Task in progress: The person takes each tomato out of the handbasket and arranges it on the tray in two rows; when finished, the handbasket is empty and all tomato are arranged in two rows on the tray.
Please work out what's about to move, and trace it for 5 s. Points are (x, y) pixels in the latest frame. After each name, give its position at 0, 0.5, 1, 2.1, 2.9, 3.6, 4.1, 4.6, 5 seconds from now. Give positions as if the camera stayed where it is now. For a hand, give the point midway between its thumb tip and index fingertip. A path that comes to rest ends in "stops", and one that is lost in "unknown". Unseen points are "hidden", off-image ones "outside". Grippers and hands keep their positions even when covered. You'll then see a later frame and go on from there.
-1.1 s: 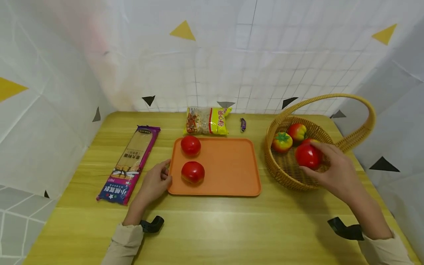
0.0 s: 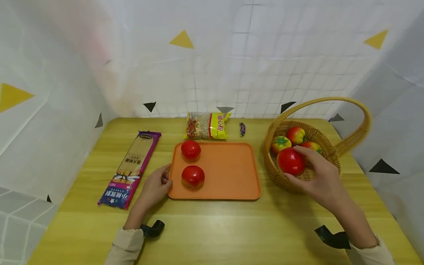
red tomato: (291, 161) (279, 160) (273, 159) (259, 161) (242, 153) (234, 151) (228, 148) (223, 147) (219, 148)
right hand: (295, 164) (280, 161) (277, 161) (262, 163) (243, 156) (235, 153) (229, 150) (224, 148) (220, 148)

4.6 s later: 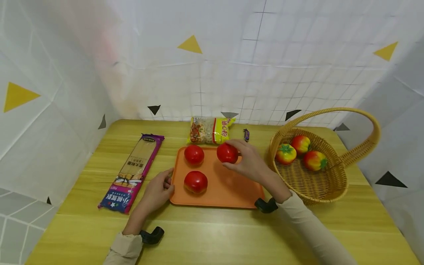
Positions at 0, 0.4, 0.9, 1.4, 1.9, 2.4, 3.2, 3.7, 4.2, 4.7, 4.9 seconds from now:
right hand: (228, 154) (224, 154) (222, 155) (222, 155) (228, 156) (239, 163) (271, 170) (285, 164) (294, 155) (294, 150) (291, 149)

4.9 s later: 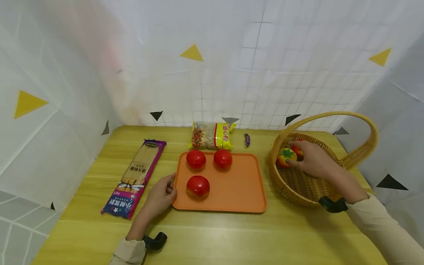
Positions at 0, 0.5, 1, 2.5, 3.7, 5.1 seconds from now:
yellow-red tomato with green stem: (286, 158) (286, 157) (284, 156) (296, 155) (279, 164) (242, 179)
right hand: (292, 152) (287, 154) (284, 157) (295, 155) (280, 166) (242, 181)

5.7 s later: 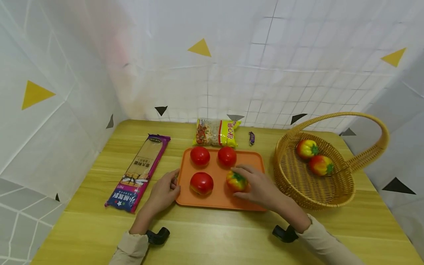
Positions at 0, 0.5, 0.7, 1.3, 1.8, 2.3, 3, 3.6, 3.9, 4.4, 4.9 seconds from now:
right hand: (237, 183) (232, 184) (233, 183) (244, 184) (264, 179) (285, 171) (313, 159) (323, 153) (325, 155) (322, 159) (318, 162)

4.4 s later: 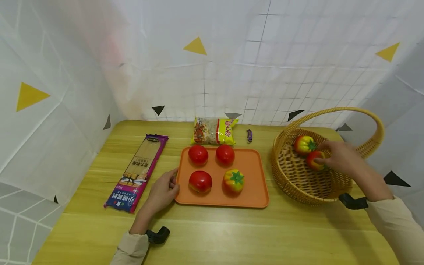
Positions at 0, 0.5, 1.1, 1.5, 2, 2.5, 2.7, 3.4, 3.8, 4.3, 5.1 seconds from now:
yellow-red tomato with green stem: (317, 160) (317, 160) (317, 159) (319, 155) (320, 156) (315, 162) (310, 163) (303, 165) (298, 165) (287, 167) (274, 161)
right hand: (319, 155) (315, 158) (316, 159) (318, 155) (319, 155) (314, 160) (311, 162) (302, 165) (296, 166) (287, 166) (273, 162)

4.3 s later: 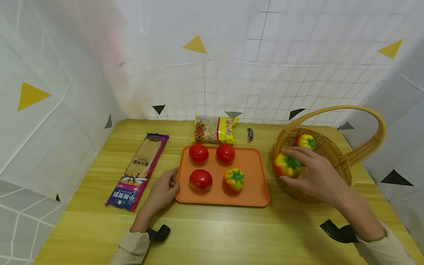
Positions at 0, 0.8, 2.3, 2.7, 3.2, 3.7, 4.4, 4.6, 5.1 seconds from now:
yellow-red tomato with green stem: (287, 166) (273, 160) (254, 157) (251, 156) stops
right hand: (287, 165) (273, 161) (254, 156) (252, 155) (250, 153) (250, 153) (252, 153) (256, 157) (277, 161)

